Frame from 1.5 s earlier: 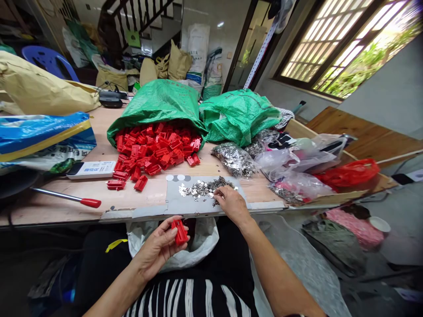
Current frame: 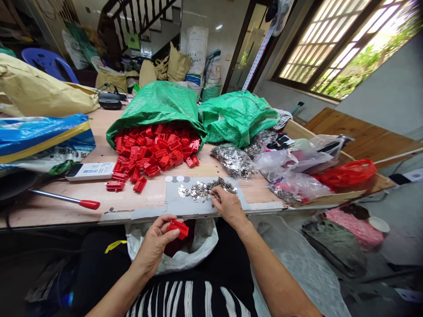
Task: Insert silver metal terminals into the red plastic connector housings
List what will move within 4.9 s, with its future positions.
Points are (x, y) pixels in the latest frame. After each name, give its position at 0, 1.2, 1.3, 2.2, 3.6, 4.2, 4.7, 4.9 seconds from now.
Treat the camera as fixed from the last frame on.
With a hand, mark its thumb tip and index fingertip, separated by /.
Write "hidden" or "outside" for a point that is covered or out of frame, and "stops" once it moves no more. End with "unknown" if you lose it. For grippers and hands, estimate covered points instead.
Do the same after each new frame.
small yellow-handled metal pick tool: hidden (186, 217) (191, 215) (198, 220) (199, 226) (200, 215) (200, 206) (198, 211)
left hand: (180, 230)/(175, 219) (179, 230)/(174, 215) (179, 231)/(175, 216) (182, 235)/(182, 221) (184, 238)/(180, 224) (180, 228)/(174, 217) stops
right hand: (213, 197)/(210, 195) (188, 220)/(183, 222) (190, 217)/(187, 218) (187, 225)/(191, 223) (192, 235)/(190, 226) (204, 201)/(203, 201) (192, 205)/(193, 208) (185, 213)/(188, 216)

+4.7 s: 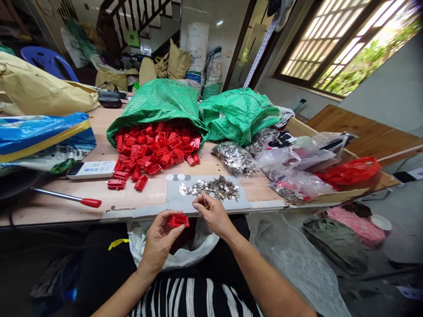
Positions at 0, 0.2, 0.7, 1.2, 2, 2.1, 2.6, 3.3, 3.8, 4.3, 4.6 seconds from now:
red plastic connector housing: (178, 220) (179, 219) (180, 223) (179, 218) (176, 211) (175, 208) (176, 208) (176, 208) (179, 216) (178, 220) (180, 234)
small yellow-handled metal pick tool: (202, 204) (200, 209) (200, 215) (202, 211) (189, 209) (189, 208) (188, 213) (186, 212) (188, 215) hidden hidden
left hand: (183, 225)/(178, 213) (183, 224)/(179, 212) (184, 229)/(184, 215) (180, 223)/(178, 207) (182, 218)/(180, 205) (181, 215)/(180, 202) (181, 214)/(182, 201) (182, 214)/(181, 204) (176, 209)/(174, 213) (173, 210)/(176, 213) (180, 225)/(179, 227)
right hand: (193, 203)/(195, 206) (187, 211)/(189, 214) (187, 218)/(192, 222) (192, 214)/(197, 219) (193, 210)/(187, 207) (193, 211)/(188, 207) (190, 214)/(186, 213) (188, 214)/(184, 214) (189, 222)/(181, 206) (186, 217)/(178, 216) (188, 216)/(181, 217)

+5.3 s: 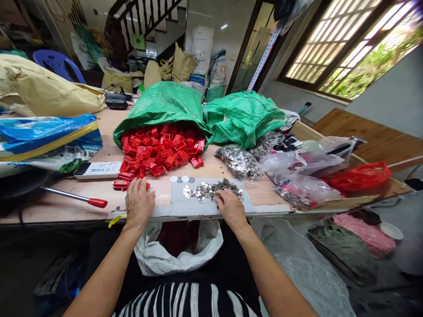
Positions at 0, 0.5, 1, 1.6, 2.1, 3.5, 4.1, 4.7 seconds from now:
red plastic connector housing: (145, 186) (155, 196) (172, 208) (187, 225) (185, 219) (190, 232) (191, 236) (184, 224)
small yellow-handled metal pick tool: hidden hidden hidden hidden (216, 214) (207, 222) (207, 227) (207, 216)
left hand: (152, 190)/(148, 178) (161, 195)/(159, 186) (164, 200)/(174, 201) (184, 215)/(188, 211) (185, 219)/(186, 207) (195, 237)/(194, 223) (196, 244)/(196, 229) (185, 226)/(180, 214)
right hand: (217, 198)/(215, 195) (218, 197)/(218, 196) (212, 198)/(211, 198) (190, 216)/(187, 216) (202, 215)/(201, 216) (194, 228)/(201, 224) (199, 238)/(200, 228) (203, 202)/(200, 201)

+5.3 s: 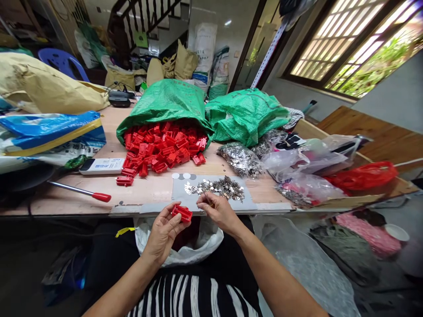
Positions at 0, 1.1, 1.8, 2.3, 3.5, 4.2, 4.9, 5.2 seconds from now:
red plastic connector housing: (182, 213) (184, 214) (186, 212) (181, 202) (181, 202) (181, 202) (181, 209) (182, 214)
small yellow-handled metal pick tool: (208, 203) hidden hidden (195, 208) (190, 208) (194, 204) hidden hidden
left hand: (181, 214)/(179, 203) (184, 212)/(184, 201) (188, 214)/(187, 199) (186, 208)/(186, 196) (186, 208)/(188, 198) (186, 209)/(186, 198) (179, 203)/(178, 205) (178, 208)/(184, 208)
right hand: (199, 204)/(200, 206) (191, 217)/(193, 222) (195, 218)/(194, 215) (197, 210)/(192, 206) (193, 209)/(191, 209) (196, 205)/(191, 205) (194, 219)/(188, 200) (192, 220)/(185, 209)

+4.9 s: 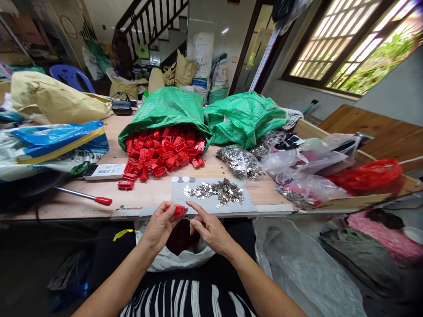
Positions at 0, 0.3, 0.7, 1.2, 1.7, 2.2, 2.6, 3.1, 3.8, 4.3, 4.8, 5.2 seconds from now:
red plastic connector housing: (179, 211) (181, 216) (182, 218) (183, 235) hidden hidden hidden hidden hidden hidden hidden hidden
red plastic connector housing: (159, 172) (159, 172) (159, 172) (159, 172) (160, 171) (165, 219) (180, 228) (180, 227) (180, 228) (181, 225) (180, 218) (181, 218)
left hand: (177, 206)/(176, 207) (177, 210)/(182, 211) (177, 212)/(181, 212) (183, 225)/(181, 224) (181, 228)/(181, 225) (164, 214)/(175, 219) (177, 225)/(180, 217) (178, 225)/(180, 215) (179, 226)/(179, 217) (182, 225)/(180, 217) (183, 225)/(178, 211) (185, 228)/(181, 211)
right hand: (192, 221)/(186, 203) (189, 222)/(183, 211) (190, 220)/(184, 215) (190, 204)/(184, 200) (163, 184)/(161, 183) (174, 232)/(166, 231) (199, 211)/(198, 213) (218, 195)/(215, 193) (215, 192)/(214, 194) (215, 198)/(213, 197) (204, 202)/(204, 201) (191, 218)/(192, 219)

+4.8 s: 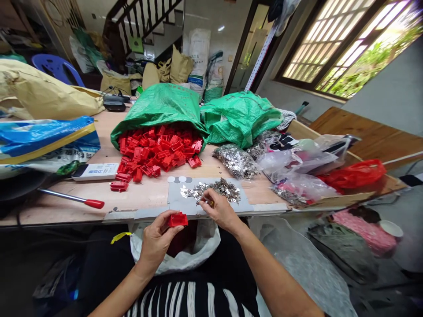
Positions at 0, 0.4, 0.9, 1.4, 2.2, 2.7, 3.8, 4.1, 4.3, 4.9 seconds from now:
red plastic connector housing: (178, 220) (178, 221) (177, 223) (181, 230) (182, 228) (176, 227) (176, 220) (177, 218) stops
small yellow-handled metal pick tool: hidden hidden (189, 216) (196, 218) (202, 220) hidden (196, 213) (198, 219) (197, 219) (200, 215)
left hand: (181, 227)/(175, 212) (182, 230)/(178, 213) (181, 230)/(178, 215) (185, 234)/(187, 222) (184, 234)/(180, 221) (179, 229)/(174, 218) (176, 218)/(175, 204) (177, 216)/(178, 205) stops
right hand: (202, 202)/(201, 202) (189, 219)/(189, 220) (190, 219)/(186, 221) (184, 227)/(192, 221) (192, 227)/(192, 220) (201, 199)/(198, 197) (185, 220)/(187, 222) (185, 227)/(186, 227) (185, 228)/(185, 227) (188, 225)/(190, 219)

